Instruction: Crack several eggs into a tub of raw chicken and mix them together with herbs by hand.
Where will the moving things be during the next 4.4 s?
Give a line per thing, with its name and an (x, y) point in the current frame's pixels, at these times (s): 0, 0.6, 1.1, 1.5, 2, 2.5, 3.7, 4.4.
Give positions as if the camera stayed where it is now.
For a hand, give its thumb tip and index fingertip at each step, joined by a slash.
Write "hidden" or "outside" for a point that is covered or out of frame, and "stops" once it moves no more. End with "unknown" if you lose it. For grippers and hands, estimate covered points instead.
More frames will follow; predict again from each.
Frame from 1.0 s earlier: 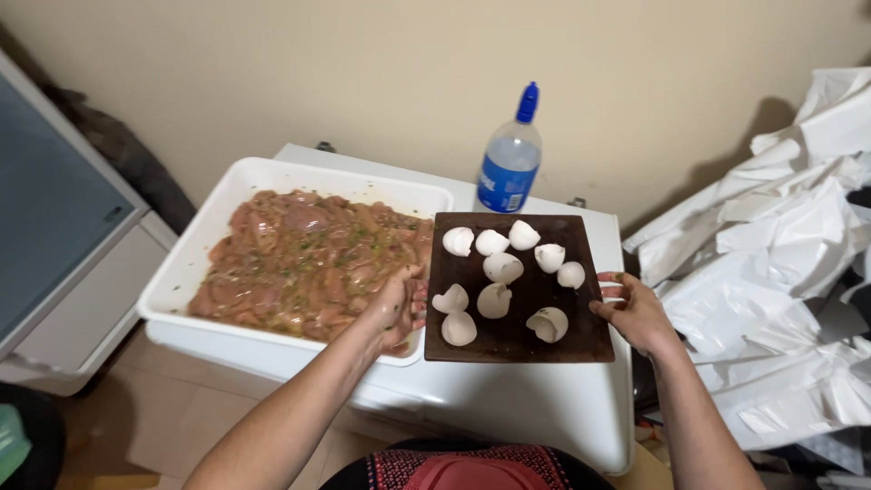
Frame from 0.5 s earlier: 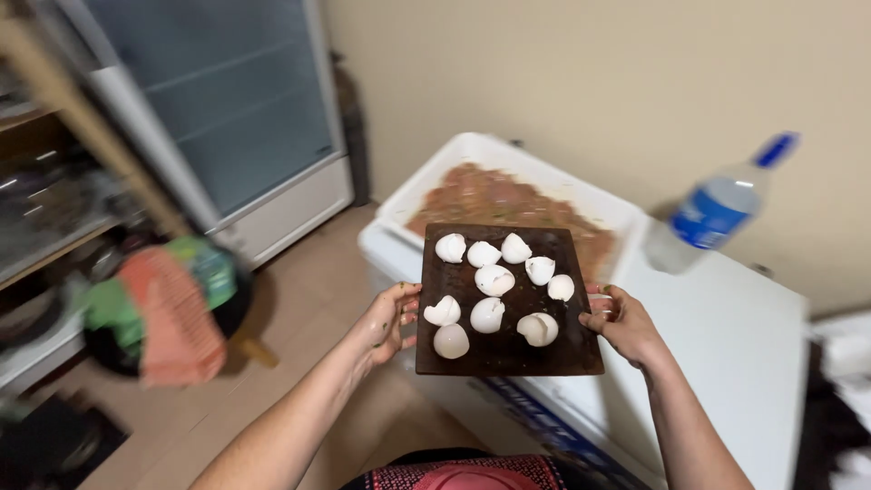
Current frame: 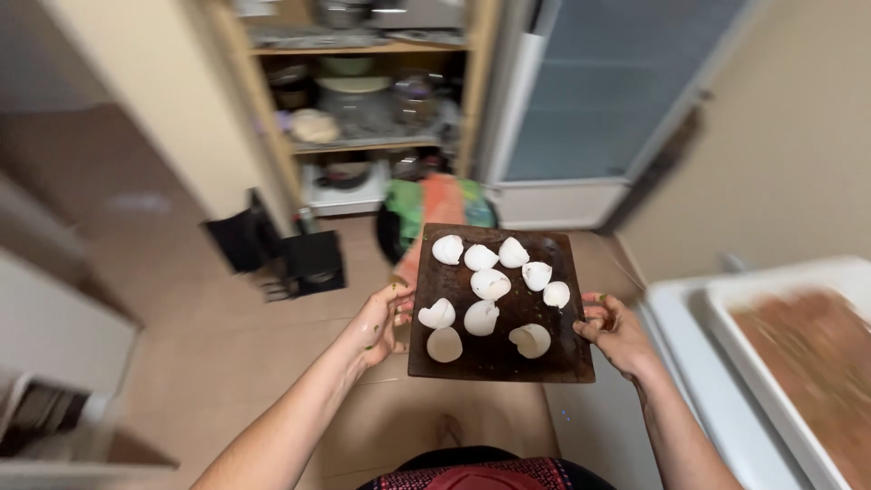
square dark brown plate with eggshells: (498, 302) (281, 310) (156, 371) outside outside outside outside outside
left hand: (408, 288)/(419, 295) (209, 403)/(205, 369) (80, 469)/(90, 450) outside outside outside outside outside
right hand: (575, 327)/(580, 300) (356, 270)/(344, 248) (227, 304)/(211, 284) (100, 436)/(59, 421) outside outside outside outside

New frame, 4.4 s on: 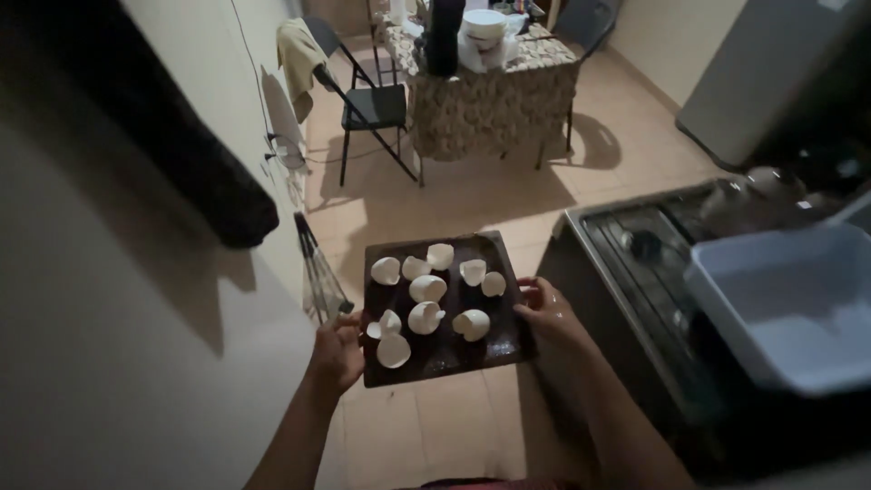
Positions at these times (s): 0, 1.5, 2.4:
square dark brown plate with eggshells: (442, 306) outside outside
left hand: (354, 312)/(376, 307) (584, 390)/(600, 432) outside
right hand: (515, 307)/(517, 285) outside outside

